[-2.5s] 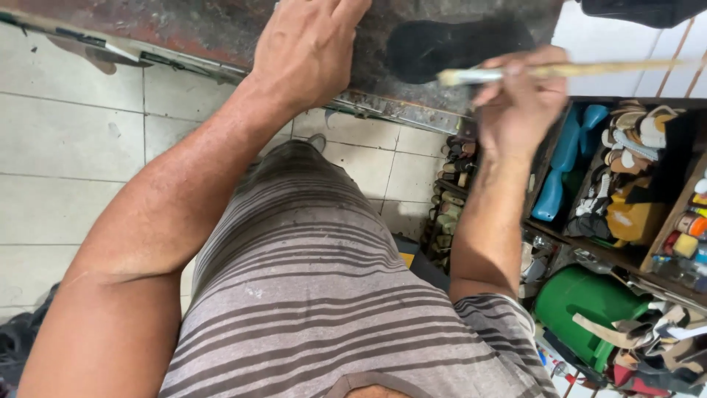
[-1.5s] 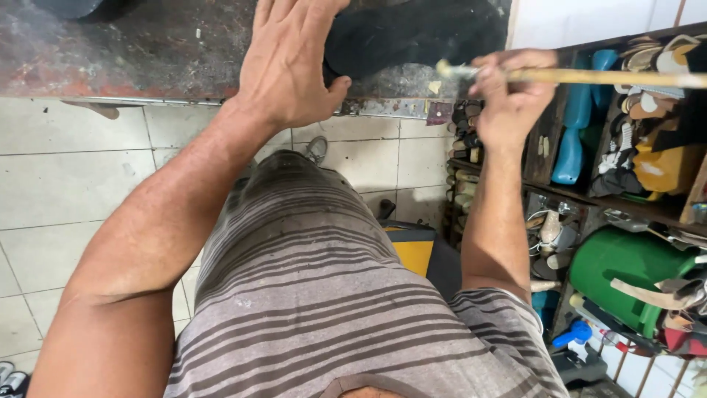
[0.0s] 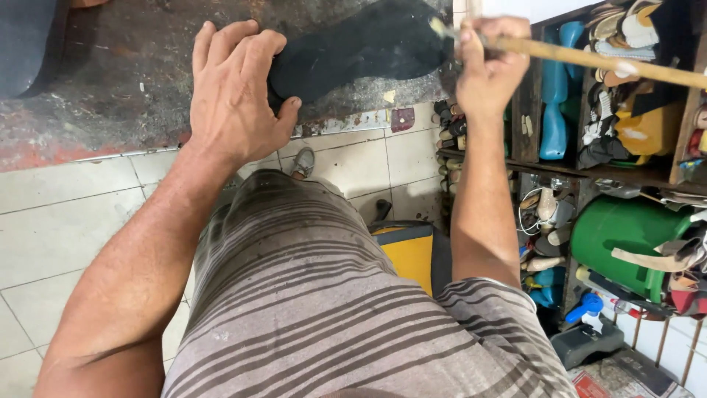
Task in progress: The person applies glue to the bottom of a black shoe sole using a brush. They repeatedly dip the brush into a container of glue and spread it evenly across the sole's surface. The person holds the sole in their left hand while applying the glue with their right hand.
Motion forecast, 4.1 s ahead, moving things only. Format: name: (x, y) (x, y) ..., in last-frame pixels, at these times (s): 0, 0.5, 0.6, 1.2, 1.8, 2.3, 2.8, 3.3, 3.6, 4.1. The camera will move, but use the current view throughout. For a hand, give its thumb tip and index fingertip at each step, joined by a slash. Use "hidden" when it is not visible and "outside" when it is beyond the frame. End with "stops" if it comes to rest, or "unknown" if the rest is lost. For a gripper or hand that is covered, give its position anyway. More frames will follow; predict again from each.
long wooden-handled glue brush: (574, 56) (533, 78) (525, 44) (429, 25) (404, 46) (454, 109) (562, 13) (589, 15) (640, 87) (570, 139)
flat black shoe sole: (359, 49) (350, 51) (348, 50) (343, 54) (315, 58) (342, 54) (357, 52) (375, 50) (366, 45) (383, 41)
left hand: (297, 99)/(281, 46) (299, 98)/(283, 43) (298, 99)/(283, 46) (289, 103)/(270, 35) (235, 102)/(240, 29) (290, 102)/(272, 35) (292, 103)/(276, 38) (293, 98)/(280, 35) (264, 102)/(259, 48) (364, 113)/(357, 3)
right hand: (471, 30)/(484, 40) (424, 48)/(436, 57) (414, 30)/(428, 39) (335, 37)/(340, 34) (299, 80)/(313, 74) (337, 95)/(351, 99) outside/(485, 3) (504, 5)/(521, 11) (545, 29)/(548, 46) (509, 91)/(518, 98)

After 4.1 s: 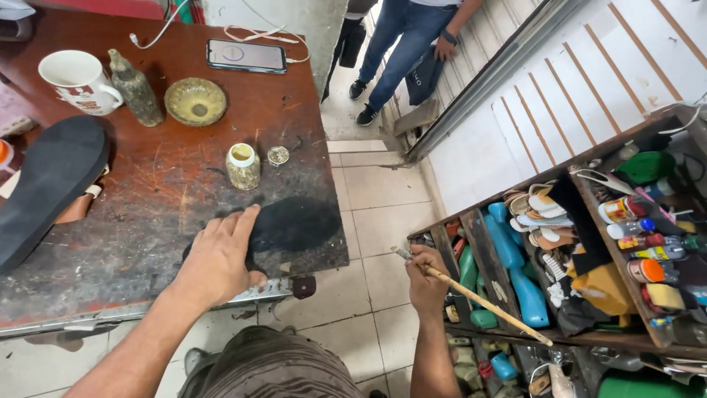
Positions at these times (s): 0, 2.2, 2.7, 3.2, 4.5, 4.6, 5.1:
long wooden-handled glue brush: (473, 296) (356, 316) (364, 351) (361, 358) (345, 164) (338, 140) (265, 113)
black-soled sandal with brown strap: (44, 190) (44, 190) (44, 190) (44, 190) (170, 287) stops
right hand: (408, 258)/(416, 263) (327, 348)/(329, 349) (323, 382)/(330, 381) (322, 388)/(327, 389) (298, 157)/(294, 156) (289, 144)/(278, 147) (238, 146)/(237, 147)

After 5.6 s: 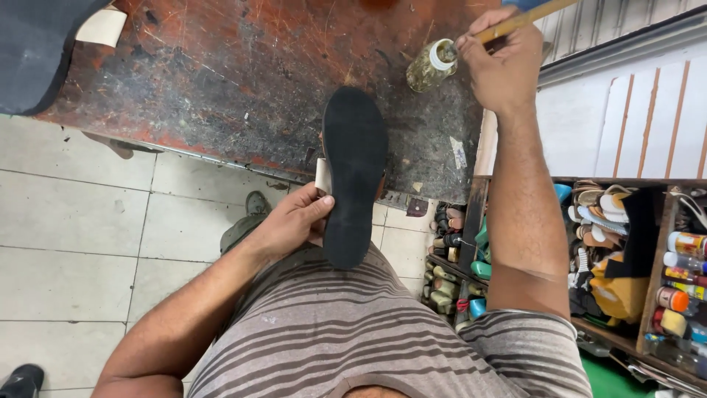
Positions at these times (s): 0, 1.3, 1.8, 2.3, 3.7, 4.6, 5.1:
long wooden-handled glue brush: (525, 18) (518, 25) (577, 59) hidden (490, 264) (504, 261) (490, 247)
black-soled sandal with brown strap: (353, 177) (457, 136) (457, 136) (390, 127) (365, 245) (352, 223) (344, 226)
left hand: (331, 197)/(340, 203) (442, 83)/(459, 4) unknown
right hand: (465, 38)/(472, 34) (469, 48)/(470, 45) (553, 48)/(549, 53) (609, 203)/(613, 168) (402, 229)/(431, 226) (439, 214)/(455, 224) (417, 199)/(433, 209)

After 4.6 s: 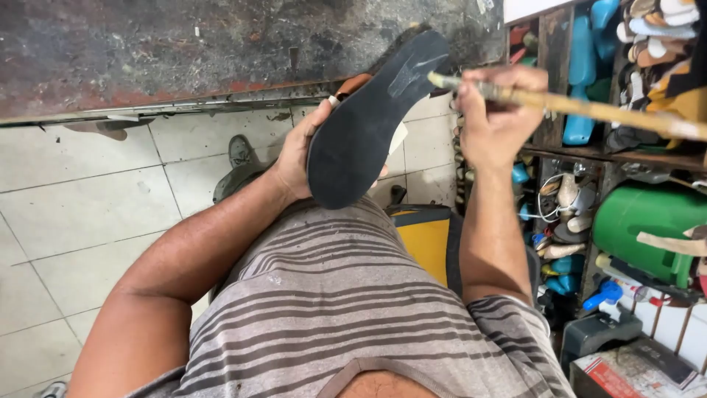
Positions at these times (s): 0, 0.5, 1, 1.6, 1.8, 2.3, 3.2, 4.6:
long wooden-handled glue brush: (569, 106) (550, 93) (522, 99) (543, 103) (553, 99) (576, 102) (576, 76) (501, 86)
black-soled sandal with brown strap: (373, 119) (366, 126) (363, 122) (372, 120) (371, 119) (380, 121) (383, 119) (353, 130)
left hand: (327, 101)/(377, 100) (327, 107)/(367, 82) (322, 104)/(373, 109) (325, 103)/(365, 86) (324, 102)/(363, 79) (328, 99)/(368, 86) (329, 97)/(369, 75) (320, 98)/(368, 100)
right hand: (473, 74)/(497, 80) (442, 65)/(467, 69) (423, 113)/(439, 106) (448, 96)/(458, 94) (462, 90)/(474, 92) (478, 73)/(491, 77) (482, 49)/(484, 64) (409, 82)/(414, 90)

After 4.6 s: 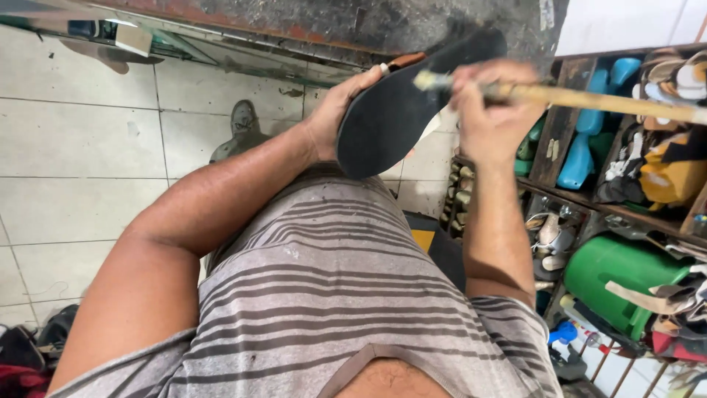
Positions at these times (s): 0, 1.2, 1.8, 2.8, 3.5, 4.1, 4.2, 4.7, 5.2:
long wooden-handled glue brush: (563, 97) (581, 126) (588, 151) (618, 73) (623, 79) (595, 122) (627, 86) outside outside
black-soled sandal with brown strap: (411, 104) (418, 103) (421, 101) (419, 101) (422, 101) (427, 92) (429, 93) (435, 8) outside
left hand: (378, 67)/(419, 84) (380, 69)/(421, 76) (384, 71)/(424, 60) (388, 69)/(426, 58) (387, 68)/(425, 60) (390, 63)/(428, 53) (392, 67)/(427, 54) outside outside
right hand: (470, 74)/(477, 82) (498, 94)/(509, 97) (494, 110)/(497, 119) (506, 23)/(515, 39) (540, 42)/(555, 52) (481, 97)/(484, 109) (548, 42)/(572, 58) (669, 48)/(657, 55) outside

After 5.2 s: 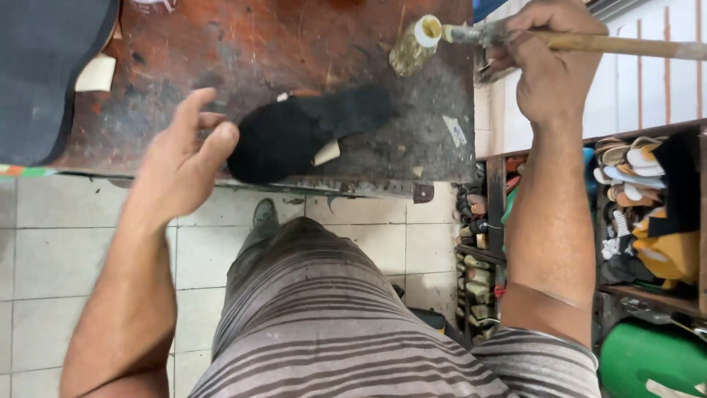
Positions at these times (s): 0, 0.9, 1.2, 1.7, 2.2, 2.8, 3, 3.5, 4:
long wooden-handled glue brush: (585, 43) outside (563, 9) (497, 60) (425, 114) (448, 139) (465, 138) (454, 169) (450, 190)
black-soled sandal with brown strap: (309, 129) (309, 129) (309, 129) (299, 139) (273, 135) (282, 136) (283, 135) (280, 137) (294, 134)
left hand: (227, 130)/(212, 91) (420, 61)/outside (414, 70)/outside (265, 206)/(230, 103) (280, 184)/(230, 122) (303, 186)/(255, 119) (302, 185)/(255, 121) (298, 173)/(262, 148) (312, 173)/(296, 165)
right hand: (518, 25)/(510, 29) outside (515, 8)/(526, 6) (592, 48)/(584, 48) (362, 109)/(370, 102) (390, 120)/(394, 123) (409, 116)/(409, 122) (391, 137)/(397, 134) (394, 147)/(398, 142)

